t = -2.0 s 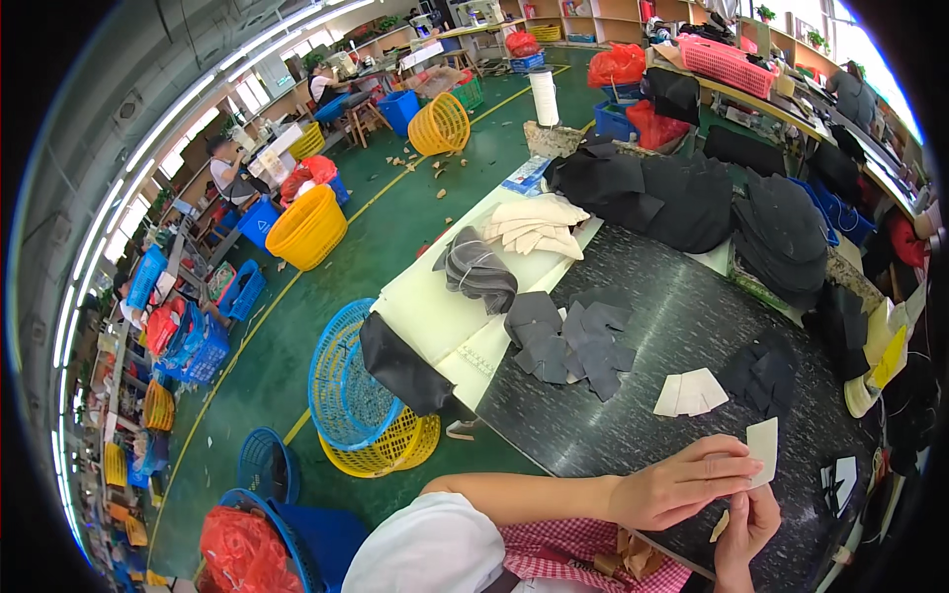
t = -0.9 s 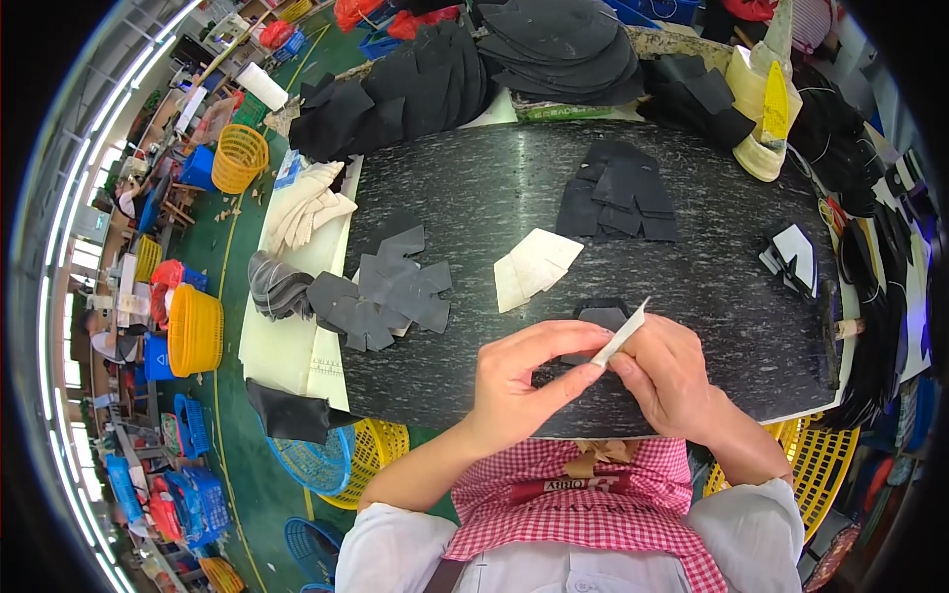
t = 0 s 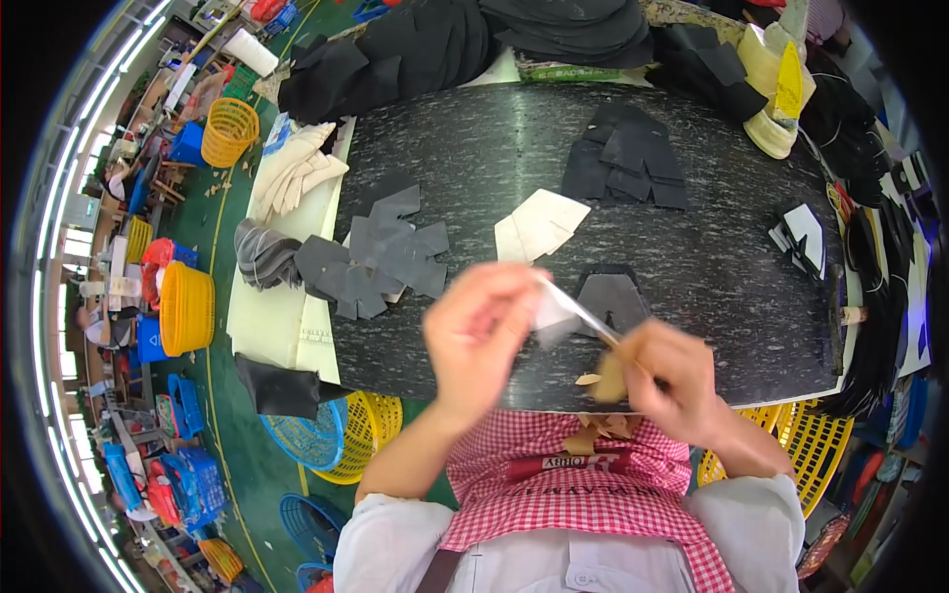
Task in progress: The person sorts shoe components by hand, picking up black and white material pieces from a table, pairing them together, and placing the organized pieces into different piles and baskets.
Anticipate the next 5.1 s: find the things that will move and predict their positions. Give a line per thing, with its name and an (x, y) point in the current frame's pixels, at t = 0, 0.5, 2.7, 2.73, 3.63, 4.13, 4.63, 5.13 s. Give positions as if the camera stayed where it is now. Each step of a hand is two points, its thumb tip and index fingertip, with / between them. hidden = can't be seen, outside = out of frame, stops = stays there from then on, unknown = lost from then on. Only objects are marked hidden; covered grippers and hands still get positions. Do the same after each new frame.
white notched adhesive piece: (566, 307) (608, 378) hidden hidden hidden hidden hidden hidden
gray notched piece: hidden hidden (381, 260) (385, 258) (574, 287) (611, 297) (597, 314) (592, 294)
dark gray fabric scrap: hidden hidden hidden hidden (393, 182) (393, 182) (393, 182) (393, 144)
tan backing paper: (608, 377) (594, 432) hidden hidden hidden hidden hidden hidden
left hand: (531, 300)/(538, 283) (608, 439)/(602, 334) (391, 281)/(384, 221) (398, 289)/(385, 227) (517, 311)/(501, 235) (583, 315)/(587, 243) (573, 309)/(584, 276) (375, 160)/(365, 151)
right hand: (615, 387)/(617, 379) (609, 424)/(617, 378) (461, 308)/(459, 281) (440, 291)/(439, 266) (623, 283)/(627, 282) (634, 303)/(647, 298) (618, 322)/(610, 302) (629, 310)/(624, 292)

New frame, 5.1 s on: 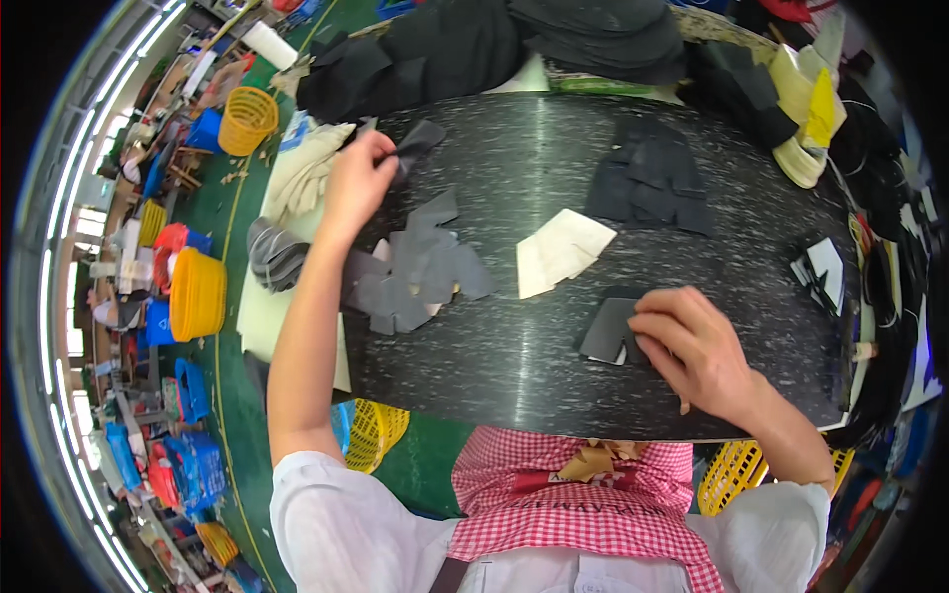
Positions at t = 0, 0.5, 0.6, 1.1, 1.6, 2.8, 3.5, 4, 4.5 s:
white notched adhesive piece: (572, 243) (572, 243) (576, 238) (595, 212) (622, 361) (653, 327) (627, 339) (619, 368) (636, 327)
dark gray fabric scrap: (414, 147) (446, 142) stops
tan backing paper: hidden hidden hidden hidden hidden hidden (646, 340) (623, 406) (597, 465)
left hand: (394, 162)/(384, 152) (441, 313)/(419, 237) (450, 332)/(432, 255) (539, 299)/(545, 250) (633, 354)/(637, 311) (606, 364)/(623, 337) (587, 332)/(596, 316) (598, 432)/(603, 410) (613, 343)/(622, 274)
right hand: (646, 340)/(643, 323) (550, 284)/(532, 257) (535, 263)/(508, 224) (624, 235)/(622, 210) (669, 375)/(663, 384) (616, 371)/(621, 359) (643, 369)/(656, 372) (609, 480)/(627, 412) (645, 345)/(662, 275)

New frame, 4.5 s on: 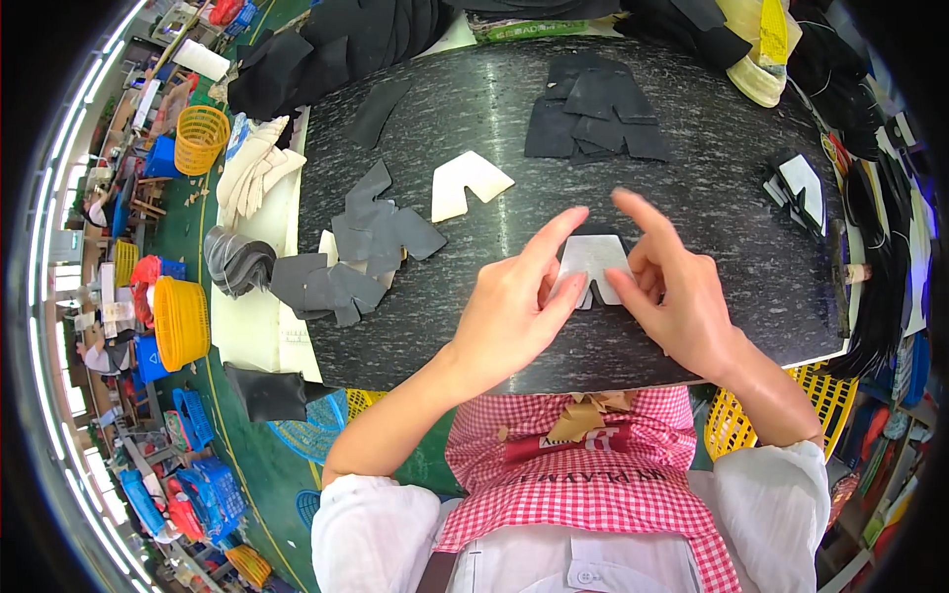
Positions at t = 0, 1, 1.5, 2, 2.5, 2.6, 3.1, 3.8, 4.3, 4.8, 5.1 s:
white notched adhesive piece: (595, 262) (561, 283) stops
white notched adhesive piece: (469, 179) (469, 179) (469, 179) (469, 179) (469, 179) (469, 179) (469, 179) (482, 175) (575, 261) (584, 329) (509, 250)
gray notched piece: hidden hidden hidden hidden (369, 246) (368, 222) (600, 259) (593, 249) stops
black notched piece: (608, 96) (670, 33) (599, 217) (586, 237) (603, 224) (603, 224) (603, 224) hidden hidden hidden hidden
black notched piece: hidden hidden (570, 116) (571, 74) (560, 80) stops
tan backing paper: hidden hidden hidden hidden hidden hidden hidden hidden hidden (584, 337) (565, 409)
left hand: (578, 287)/(574, 211) (594, 170)/(599, 141) (472, 236)/(485, 165) (531, 107)/(536, 90) (354, 247)/(347, 186) (354, 259)/(355, 197) (568, 268)/(576, 192) (478, 196)/(485, 169) (543, 306)/(568, 272) (561, 330)/(566, 287) (485, 249)/(470, 213)
right hand: (614, 284)/(619, 205) (693, 57)/(688, 46) (611, 268)/(603, 251) (595, 285)/(591, 267) (421, 268)/(391, 253) (427, 206)/(394, 192) (630, 256)/(628, 213) (623, 250)/(623, 232) (596, 298)/(592, 305) (588, 336)/(594, 346) (593, 407)/(609, 408)

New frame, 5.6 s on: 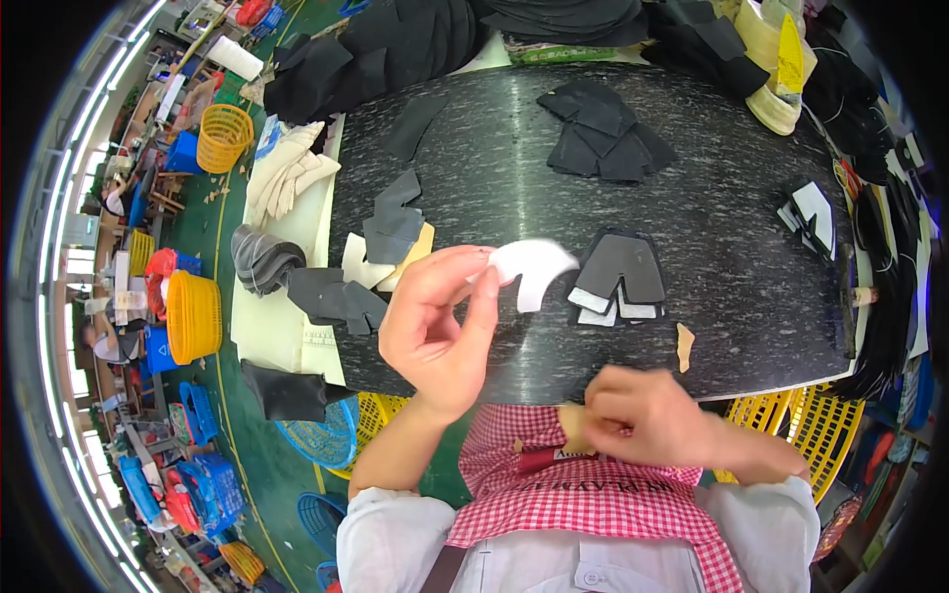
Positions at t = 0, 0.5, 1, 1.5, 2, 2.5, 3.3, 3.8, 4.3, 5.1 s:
white notched adhesive piece: (532, 265) (613, 340) (617, 267) (640, 237) (811, 199) stops
gray notched piece: hidden hidden hidden hidden (388, 208) (388, 208) (522, 195) (602, 299) (591, 287) (571, 280)
black notched piece: hidden hidden hidden hidden hidden (612, 157) (585, 262) stops
tan backing paper: (575, 428) (596, 427) hidden hidden hidden hidden hidden hidden hidden hidden
left hand: (492, 291)/(478, 264) (592, 362)/(585, 273) (592, 275)/(604, 231) (545, 249)/(544, 242) (586, 201)/(594, 161) (584, 202)/(580, 154) (442, 279)/(424, 232) (576, 303)/(574, 239) (572, 297)/(580, 240) (537, 302)/(544, 280)
right hand: (591, 424)/(594, 401) (640, 367)/(630, 324) (627, 268)/(634, 252) (676, 264)/(660, 220) (658, 146)/(647, 111) (703, 213)/(689, 183) (544, 197)/(547, 195) (636, 303)/(625, 278) (615, 305)/(610, 288) (578, 320)/(580, 291)

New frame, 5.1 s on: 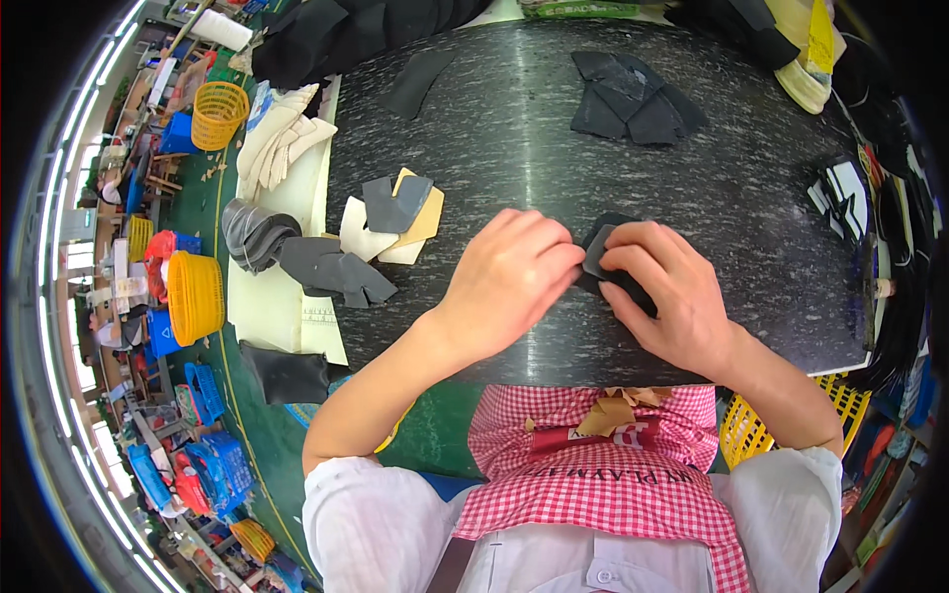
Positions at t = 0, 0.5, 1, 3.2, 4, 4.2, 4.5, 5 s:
white notched adhesive piece: (360, 231) (360, 231) (365, 205) (537, 265) (621, 334) (627, 262) (630, 262) (621, 270)
white notched piece with tan backing: (423, 212) (423, 212) (477, 142) (494, 155) stops
white notched adhesive piece: (402, 252) (402, 252) (475, 201) stops
gray notched piece: (602, 251) (611, 256) (620, 262) (620, 262) (620, 262) hidden hidden hidden
gray notched piece: (394, 206) (394, 206) (474, 170) (446, 184) stops
left hand: (564, 273)/(574, 249) (435, 313)/(425, 306) (387, 230)/(391, 212) (510, 275)/(494, 239) (599, 354)/(619, 275) (599, 287)/(601, 198) (605, 283)/(620, 206) (606, 216)/(616, 176)
right hand: (607, 294)/(612, 263) (516, 271)/(503, 234) (527, 197)/(515, 174) (583, 434)/(584, 406) (639, 359)/(640, 267) (644, 270)/(647, 186) (629, 263)/(632, 208) (632, 116)/(628, 97)

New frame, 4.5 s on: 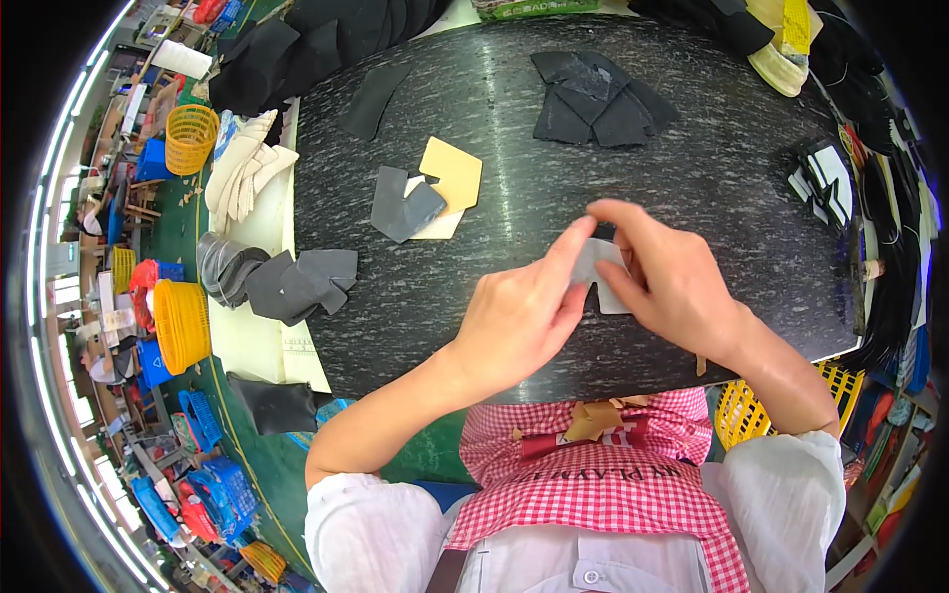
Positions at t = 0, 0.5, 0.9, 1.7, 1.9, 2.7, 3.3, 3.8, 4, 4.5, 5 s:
white notched piece with tan backing: (454, 172) (454, 172) (454, 172) (454, 172) (454, 172) (450, 156) (532, 286) (595, 266) (615, 263) (599, 338) (570, 305)
gray notched piece: (402, 206) (402, 206) (402, 206) (578, 259) (596, 271) hidden hidden hidden hidden (589, 249) (589, 249)
black notched piece: (587, 86) (572, 84) (573, 235) (590, 229) stops
left hand: (577, 292)/(586, 213) (573, 223)/(580, 181) (530, 203)/(528, 158) (552, 308)/(551, 202) (555, 280)/(557, 187) (445, 205)/(447, 183) (489, 261)/(487, 251) (569, 346)/(554, 280) (592, 351)/(591, 291) (567, 366)/(570, 324) (560, 389)/(577, 350)
right hand: (601, 270)/(599, 213) (594, 113)/(588, 94) (660, 273)/(643, 242) (603, 246)/(608, 207) (622, 283)/(619, 223) (520, 290)/(504, 265) (589, 256)/(605, 267) (623, 247)/(656, 261) (640, 237)/(665, 264) (614, 359)/(626, 359) (581, 425)/(585, 349)

